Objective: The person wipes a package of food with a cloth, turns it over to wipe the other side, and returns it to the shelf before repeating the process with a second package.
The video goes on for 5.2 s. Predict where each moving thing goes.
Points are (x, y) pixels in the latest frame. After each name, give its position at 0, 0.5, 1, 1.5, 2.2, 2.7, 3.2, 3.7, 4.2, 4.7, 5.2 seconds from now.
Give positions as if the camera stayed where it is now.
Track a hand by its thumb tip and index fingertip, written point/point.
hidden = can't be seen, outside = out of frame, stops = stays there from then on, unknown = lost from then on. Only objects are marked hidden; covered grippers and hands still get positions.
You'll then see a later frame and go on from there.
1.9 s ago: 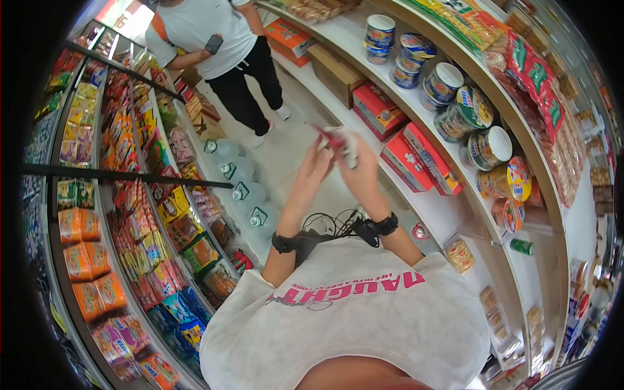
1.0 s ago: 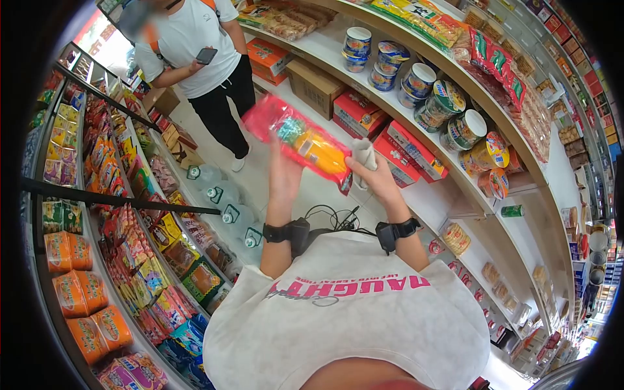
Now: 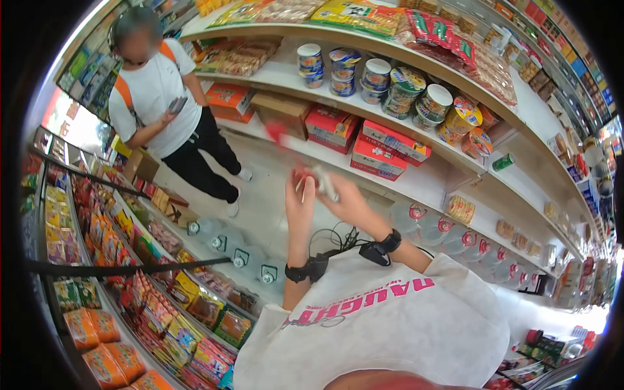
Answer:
grey cleaning cloth: (325, 183) (372, 148) (431, 104) (440, 100) (429, 98) (484, 59) (485, 62) (389, 67) (282, 140) (267, 242) (267, 309)
red and green snack package: (291, 156) (329, 125) (406, 97) (400, 124) (405, 60) (469, 30) (448, 29) hidden hidden hidden hidden
left hand: (307, 180)/(297, 169) (341, 131)/(338, 128) (404, 118)/(395, 105) (380, 153)/(379, 145) (404, 85)/(402, 80) (467, 49)/(460, 34) (403, 73)/(403, 69) (231, 218)/(235, 188) (248, 257)/(249, 251) (276, 299)/(278, 295) (275, 323)/(275, 321)
right hand: (318, 197)/(317, 178) (366, 156)/(361, 157) (435, 93)/(425, 96) (435, 94)/(436, 91) (424, 93)/(420, 91) (482, 51)/(481, 51) (484, 58)/(485, 56) (398, 57)/(391, 58) (282, 138)/(280, 139) (266, 244)/(273, 243) (269, 309)/(266, 308)

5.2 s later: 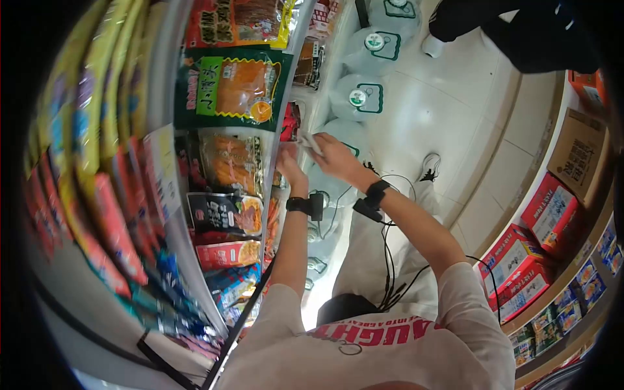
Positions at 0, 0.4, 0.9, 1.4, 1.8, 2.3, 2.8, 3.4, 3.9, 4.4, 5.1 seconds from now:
grey cleaning cloth: (309, 144) (300, 148) (288, 153) (431, 150) outside hidden hidden hidden hidden hidden hidden
red and green snack package: (291, 122) (291, 122) (288, 130) (355, 165) outside hidden hidden hidden hidden hidden hidden
left hand: (283, 148)/(286, 143) (282, 142)/(277, 134) (274, 158)/(282, 147) (353, 170)/(360, 183) unknown
right hand: (311, 152)/(310, 139) (276, 142)/(274, 127) (290, 164)/(291, 150) (421, 166)/(435, 131) outside unknown

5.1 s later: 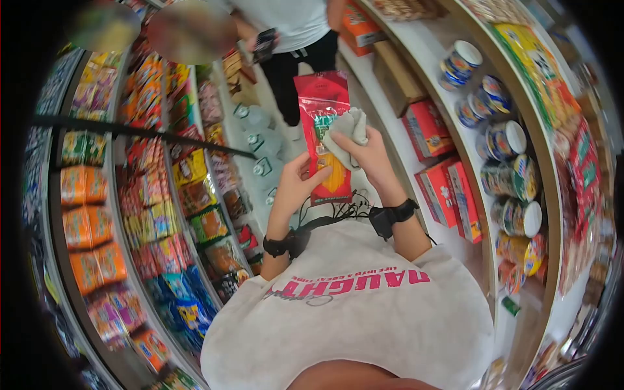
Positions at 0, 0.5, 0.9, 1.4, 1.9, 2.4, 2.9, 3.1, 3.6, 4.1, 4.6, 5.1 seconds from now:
grey cleaning cloth: (346, 135) (389, 145) (419, 202) (403, 211) (499, 212) (511, 228) (523, 223) (528, 226) (557, 247) (590, 250) (586, 237) (567, 216)
red and green snack package: (327, 136) (346, 165) (365, 198) (411, 163) (461, 179) (509, 183) (531, 165) (539, 167) (572, 198) (601, 213) stops
left hand: (330, 170)/(328, 154) (317, 202)/(323, 184) (332, 216)/(339, 192) (387, 210)/(394, 180) (470, 175)/(478, 167) (511, 178)/(511, 174) (506, 205)/(505, 197) (513, 205)/(512, 194) (548, 218)/(553, 202) (592, 217)/(592, 188) (569, 227)/(568, 222) (511, 200)/(509, 189)
right hand: (336, 136)/(337, 128) (389, 132)/(389, 125) (433, 193)/(428, 186) (393, 212)/(402, 195) (515, 218)/(508, 206) (504, 230)/(501, 214) (517, 220)/(516, 208) (522, 223)/(524, 213) (554, 240)/(557, 239) (591, 244)/(590, 241) (586, 237)/(591, 235) (575, 227)/(569, 213)

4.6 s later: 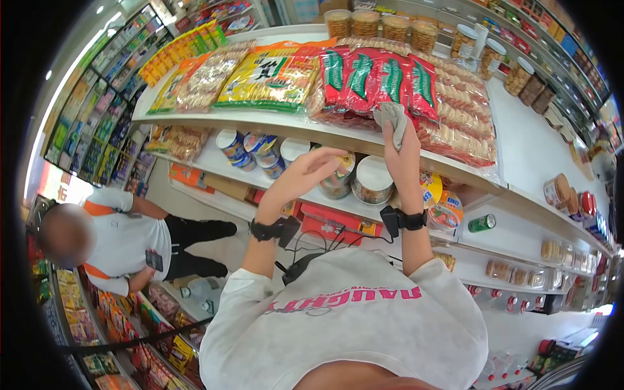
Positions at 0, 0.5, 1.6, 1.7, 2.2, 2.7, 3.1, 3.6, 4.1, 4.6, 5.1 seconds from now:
grey cleaning cloth: (391, 121) (344, 149) (209, 351) (210, 350) (252, 341) (247, 370) (251, 374) (257, 378) (241, 340) (223, 331) (216, 304)
red and green snack package: hidden hidden (261, 369) (261, 369) (261, 369) (261, 369) (263, 370) (264, 371) (235, 349) (196, 321) (214, 308)
left hand: (334, 162)/(345, 154) (269, 223)/(272, 214) (204, 362)/(208, 356) (207, 359)/(209, 353) (249, 361)/(251, 356) (258, 376)/(257, 374) (259, 379)/(258, 375) (260, 378)/(260, 374) (234, 356)/(235, 353) (202, 342)/(205, 339) (221, 338)/(221, 331)
right hand: (387, 123)/(395, 109) (359, 142)/(351, 141) (208, 353)/(213, 348) (209, 353)/(214, 348) (250, 342)/(256, 337) (249, 370)/(247, 369) (259, 377)/(254, 375) (261, 378)/(255, 377) (239, 342)/(241, 339) (218, 339)/(219, 329) (204, 312)/(207, 302)

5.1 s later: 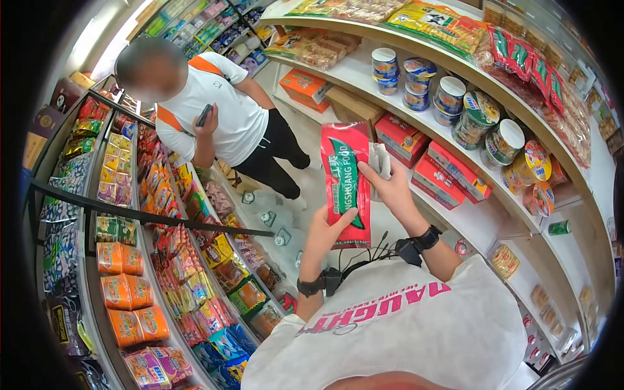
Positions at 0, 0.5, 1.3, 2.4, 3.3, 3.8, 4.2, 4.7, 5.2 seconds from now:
grey cleaning cloth: (379, 164) (356, 175) (310, 221) (445, 172) (440, 121) (375, 138) (415, 110) (507, 91) (558, 80)
red and green snack package: (346, 183) (331, 160) (270, 209) (423, 147) (399, 137) (331, 126) (371, 86) (483, 46) (541, 49)
left hand: (355, 211)/(353, 205) (332, 196)/(305, 172) (245, 212)/(267, 199) (421, 190)/(410, 167) (382, 124)/(389, 146) (310, 109)/(324, 111) (357, 88)/(358, 85) (474, 83)/(470, 70) (502, 77)/(499, 69)
right hand: (361, 166)/(361, 161) (337, 188)/(340, 168) (299, 236)/(301, 225) (427, 179)/(431, 157) (443, 133)/(445, 112) (362, 151)/(363, 139) (399, 115)/(402, 109) (497, 88)/(498, 86) (553, 72)/(555, 75)

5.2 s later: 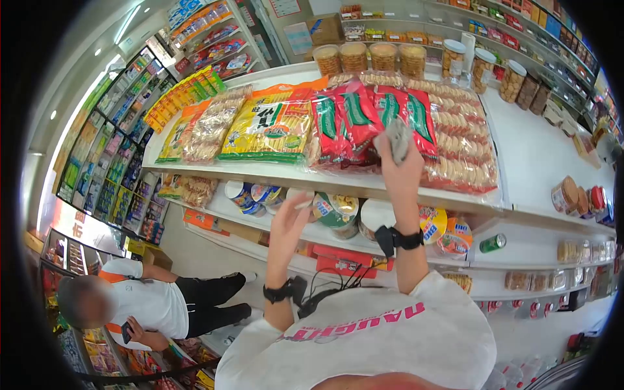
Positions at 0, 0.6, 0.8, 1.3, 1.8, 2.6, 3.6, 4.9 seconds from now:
grey cleaning cloth: (398, 139) (231, 298) (227, 378) outside (257, 379) hidden outside outside
left hand: (307, 211)/(306, 193) (222, 339)/(220, 329) (231, 388)/(229, 381) outside outside outside outside outside
right hand: (383, 138)/(392, 132) (225, 293)/(224, 282) (220, 379)/(222, 376) outside (257, 382)/(263, 379) outside outside/(273, 389) outside

